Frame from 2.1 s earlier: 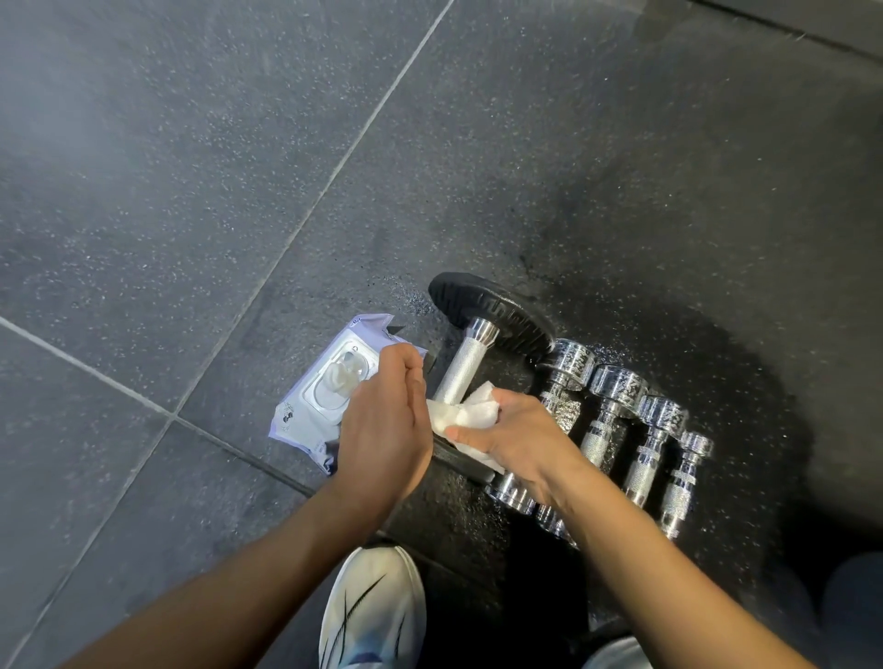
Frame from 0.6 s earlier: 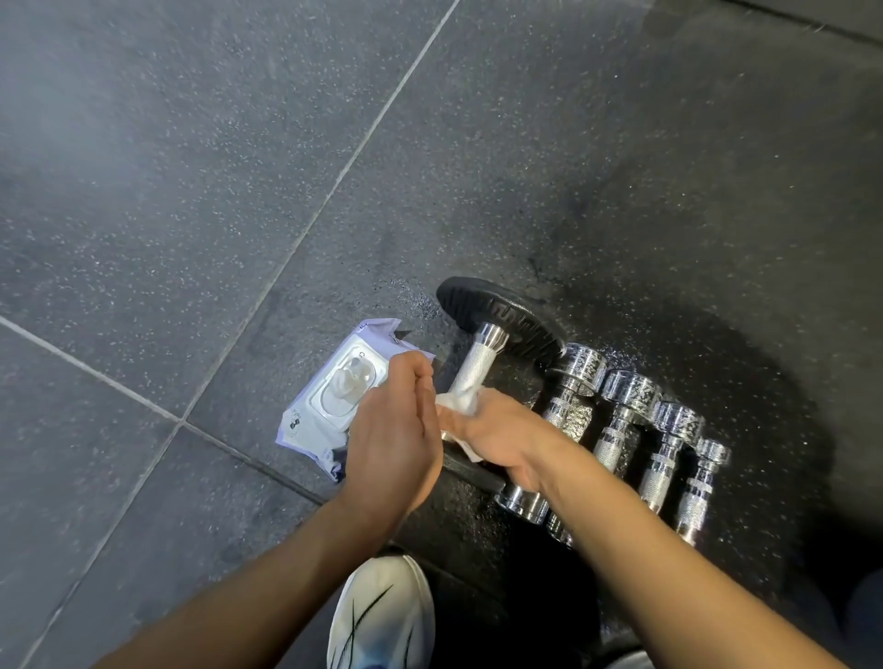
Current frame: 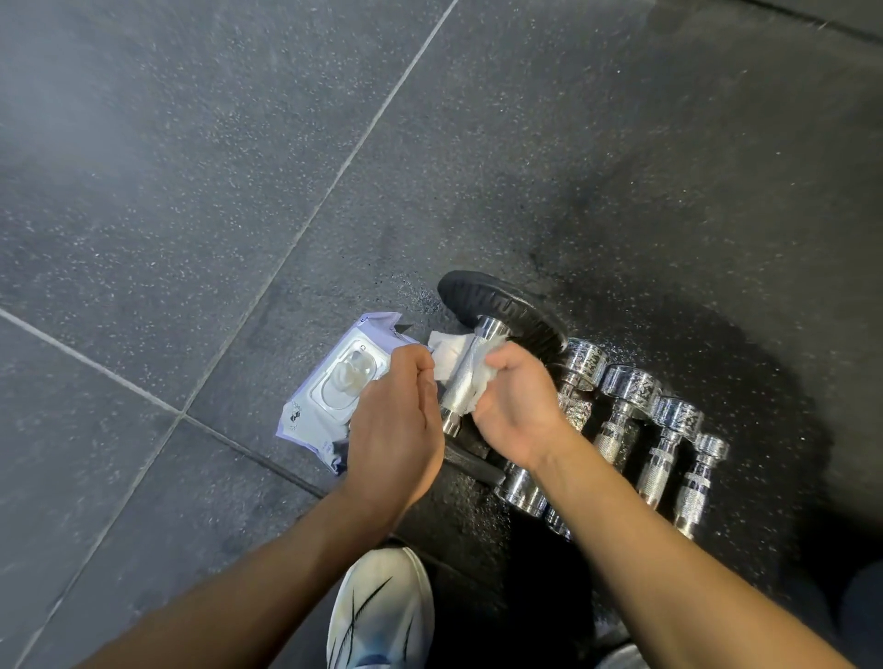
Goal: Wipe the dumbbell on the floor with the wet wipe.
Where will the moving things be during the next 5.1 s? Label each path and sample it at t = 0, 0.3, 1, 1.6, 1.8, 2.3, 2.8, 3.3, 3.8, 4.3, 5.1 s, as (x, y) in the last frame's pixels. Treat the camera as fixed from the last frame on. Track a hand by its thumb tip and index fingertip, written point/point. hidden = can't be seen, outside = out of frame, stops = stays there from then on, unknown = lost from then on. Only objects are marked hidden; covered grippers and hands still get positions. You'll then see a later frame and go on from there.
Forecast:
white wet wipe: (462, 361) (464, 400) (461, 381) (474, 336) (462, 355) (466, 395) (501, 417) (599, 369) (589, 370) (547, 451) (530, 457)
right hand: (473, 360)/(449, 351) (444, 416)/(434, 400) (464, 380)/(428, 364) (477, 334)/(463, 326) (460, 340)/(445, 335) (418, 419)/(459, 403) (500, 425)/(481, 415) (575, 416)/(576, 362) (607, 394)/(593, 344) (537, 497)/(511, 449) (521, 490)/(526, 464)

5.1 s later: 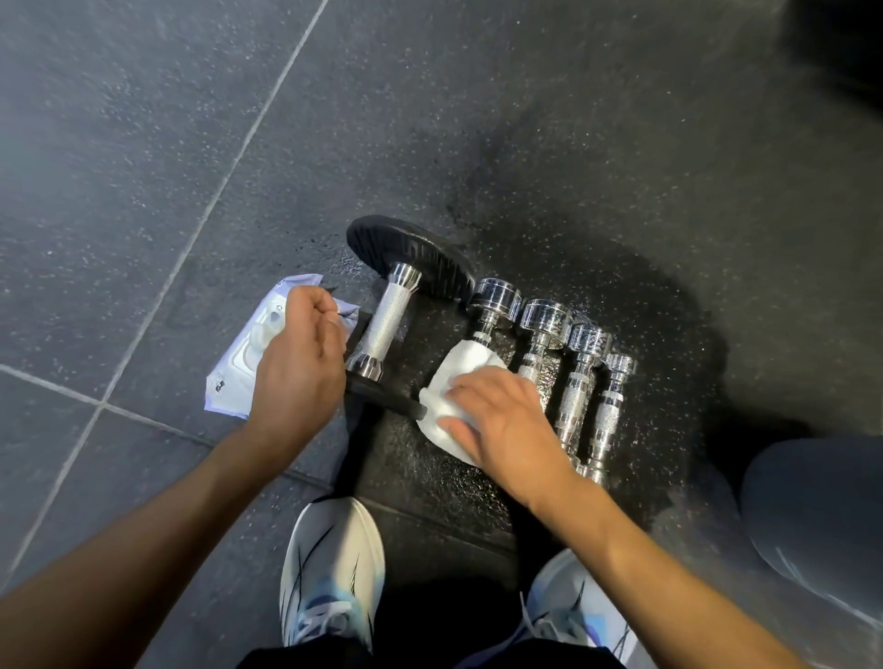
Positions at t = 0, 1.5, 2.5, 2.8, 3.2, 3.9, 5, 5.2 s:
white wet wipe: (455, 393) (447, 413) (458, 345) (470, 342) (468, 342) (467, 360) (443, 389) (435, 379)
right hand: (449, 424)/(453, 401) (420, 455)/(458, 393) (443, 368)/(458, 333) (434, 374)/(472, 329) (442, 382)/(430, 342) (466, 369)/(472, 380) (439, 432)/(443, 413) (425, 424)/(435, 404)

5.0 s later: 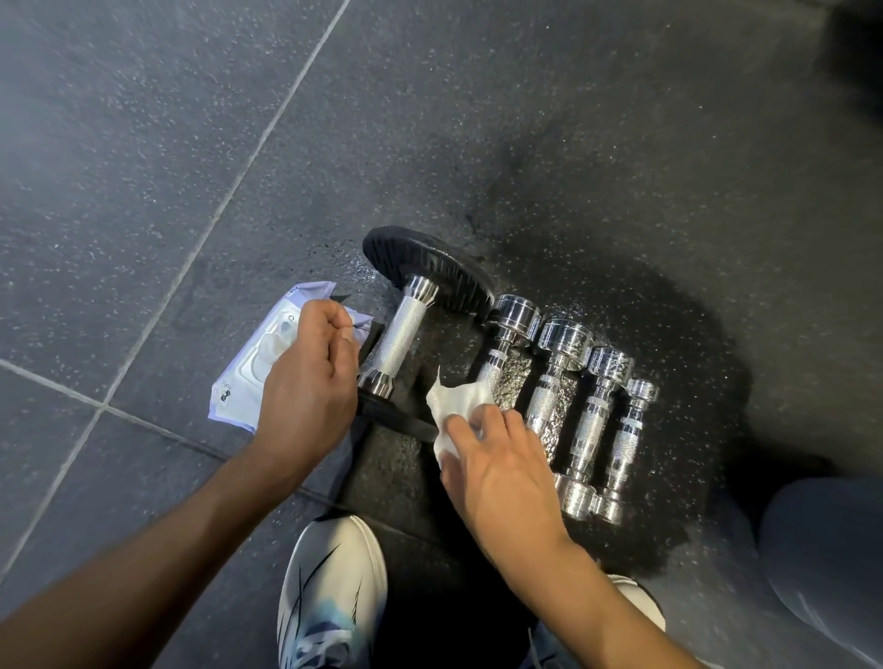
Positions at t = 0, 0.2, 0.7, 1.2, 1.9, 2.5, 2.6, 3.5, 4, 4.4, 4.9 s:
white wet wipe: (457, 410) (449, 398) (441, 398) (479, 420) (472, 486) (475, 386) (481, 374) (491, 363) (518, 327) (504, 325) (487, 318)
left hand: (344, 330)/(347, 336) (344, 330)/(348, 337) (345, 331)/(348, 337) (344, 330)/(346, 336) (342, 330)/(346, 337) (344, 330)/(347, 333) (344, 330)/(347, 333) (482, 386)/(466, 391) (484, 402)/(487, 393) (479, 399)/(484, 374) (485, 405)/(491, 360)
right hand: (452, 455)/(456, 435) (437, 446)/(448, 425) (419, 437)/(444, 417) (498, 459)/(491, 434) (462, 483)/(480, 442) (489, 361)/(520, 354) (504, 353)/(533, 349) (506, 354)/(513, 355) (536, 335)/(546, 336) (511, 361)/(504, 338) (502, 319)/(497, 287)

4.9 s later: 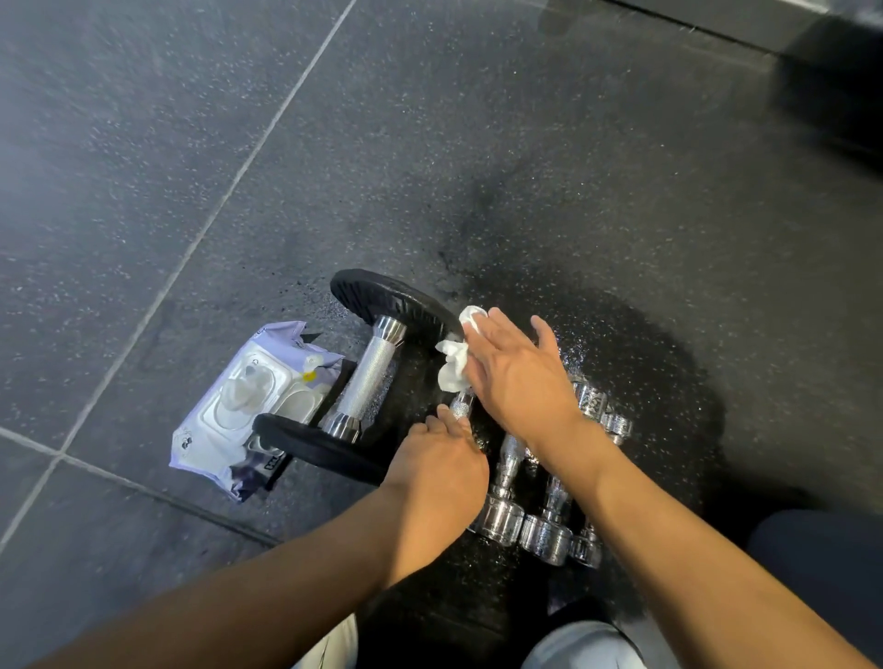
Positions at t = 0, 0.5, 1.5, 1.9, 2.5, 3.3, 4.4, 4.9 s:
white wet wipe: (458, 356) (453, 365) (572, 342) (515, 415) (534, 391) (511, 461) (517, 429) (517, 424)
left hand: (456, 447)/(463, 399) (466, 448)/(469, 402) (462, 413)/(468, 412) (491, 419)/(493, 413) (484, 425)/(523, 390) (497, 462)/(497, 453) (486, 450)/(485, 445) (503, 440)/(514, 435)
right hand: (473, 357)/(468, 325) (471, 373)/(460, 354) (592, 365)/(580, 334) (525, 457)/(507, 429) (521, 440)/(511, 415) (509, 483)/(504, 484) (505, 453)/(516, 435) (510, 436)/(507, 448)

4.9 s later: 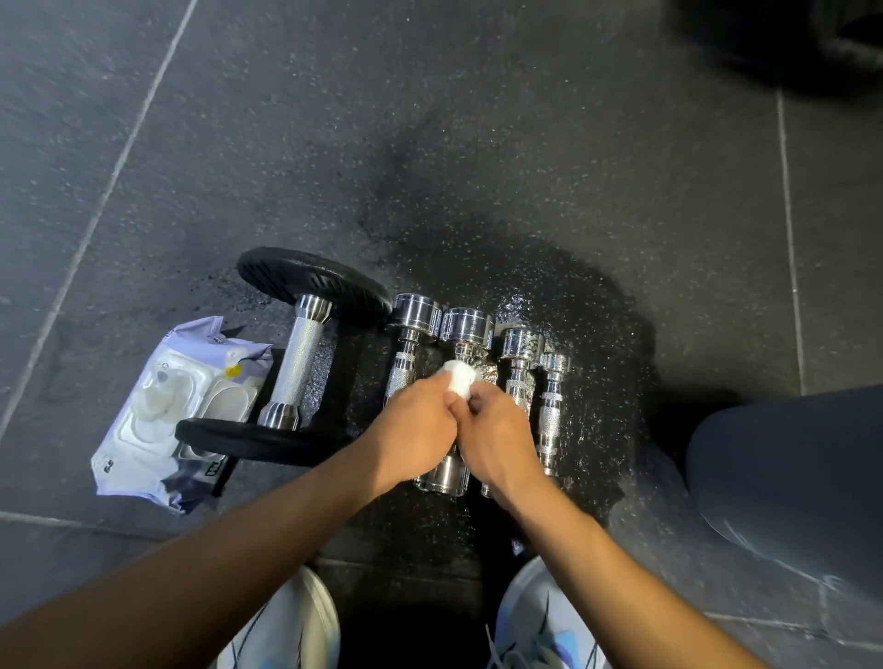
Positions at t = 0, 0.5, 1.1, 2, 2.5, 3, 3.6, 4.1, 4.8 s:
white wet wipe: (459, 379) (458, 393) (455, 416) (459, 477) (455, 468) (457, 468) (459, 468) (462, 473) (439, 461)
left hand: (447, 397)/(459, 391) (448, 401)/(458, 421) (423, 419)/(426, 438) (447, 512)/(442, 482) (441, 467)/(440, 444) (441, 466)/(444, 434) (446, 549)/(438, 494) (447, 536)/(449, 440) (451, 557)/(454, 496)
right hand: (454, 392)/(455, 405) (451, 392)/(451, 408) (453, 425)/(465, 432) (457, 513)/(450, 482) (452, 511)/(444, 461) (457, 496)/(444, 450) (458, 515)/(452, 469) (445, 505)/(463, 461) (459, 533)/(459, 501)

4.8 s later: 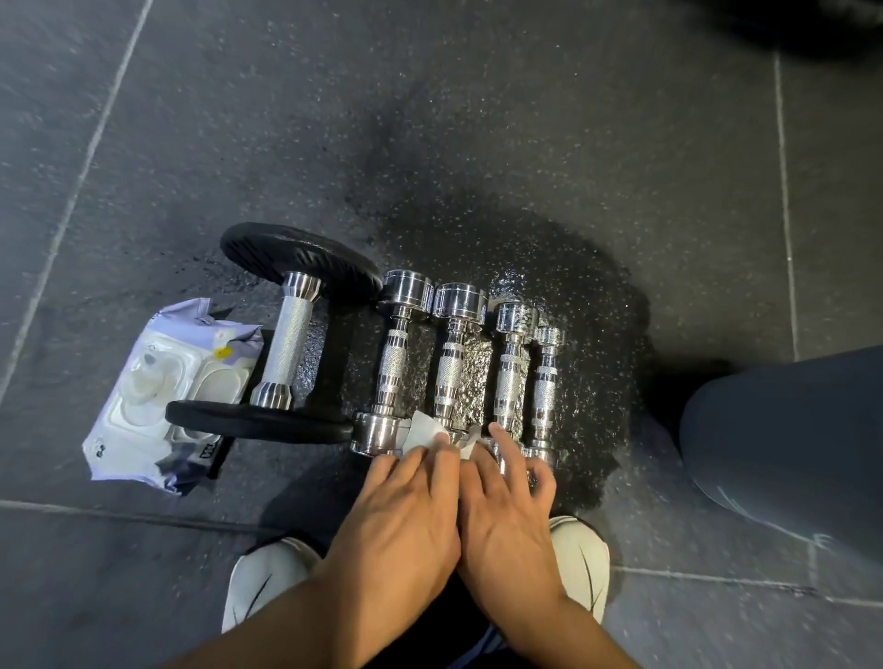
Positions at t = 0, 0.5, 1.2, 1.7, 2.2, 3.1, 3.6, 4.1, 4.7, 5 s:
white wet wipe: (435, 436) (454, 430) (447, 348) (450, 338) (455, 342) (530, 357) (529, 307) (521, 307) (525, 297) (529, 306)
left hand: (448, 529)/(450, 470) (447, 437)/(452, 407) (443, 377)/(447, 335) (455, 358)/(457, 332) (453, 371)/(458, 345) (519, 366)/(525, 334) (497, 290)/(518, 286) (494, 367)/(521, 319) (510, 355)/(533, 316) (495, 365)/(517, 325)
right hand: (456, 506)/(456, 475) (464, 498)/(456, 469) (469, 352)/(468, 359) (465, 355)/(449, 337) (462, 366)/(447, 375) (534, 353)/(534, 346) (555, 310)/(551, 305) (538, 344)/(527, 338) (550, 335)/(534, 329) (558, 348)/(552, 360)

